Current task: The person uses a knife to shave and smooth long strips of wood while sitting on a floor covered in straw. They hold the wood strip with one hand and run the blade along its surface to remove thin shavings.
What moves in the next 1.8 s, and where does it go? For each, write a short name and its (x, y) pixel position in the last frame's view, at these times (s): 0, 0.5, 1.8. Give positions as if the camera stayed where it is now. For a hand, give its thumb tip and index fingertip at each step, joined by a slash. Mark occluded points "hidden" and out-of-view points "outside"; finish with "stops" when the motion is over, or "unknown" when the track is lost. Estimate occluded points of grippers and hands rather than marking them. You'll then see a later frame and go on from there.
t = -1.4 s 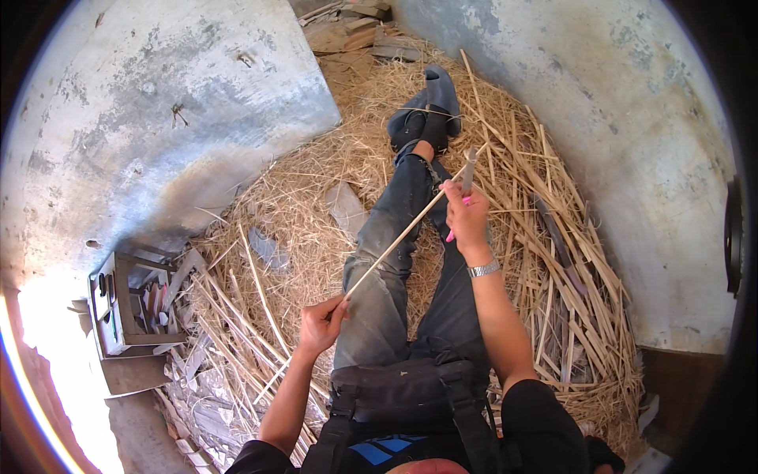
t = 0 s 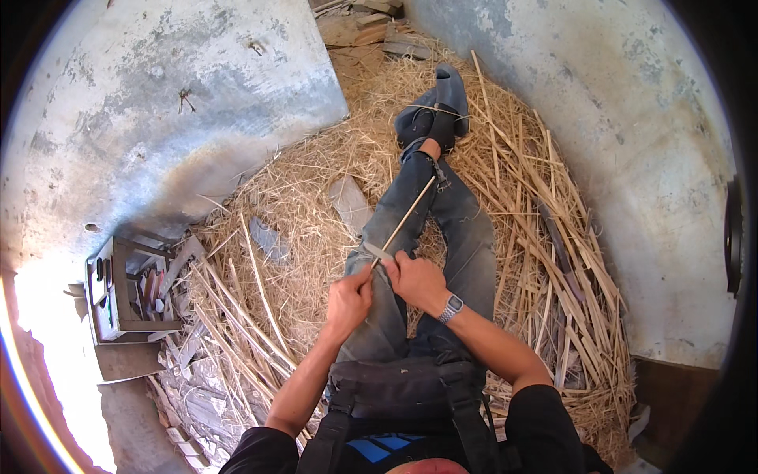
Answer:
long thin wood strip: (358, 281) (316, 342) (341, 274)
pink-handled knife: (386, 258) (394, 248) (432, 180)
left hand: (368, 279)/(371, 269) (329, 332)/(332, 322) (342, 278)/(345, 268)
right hand: (388, 262)/(403, 267) (393, 249)/(408, 256) (424, 185)/(437, 196)

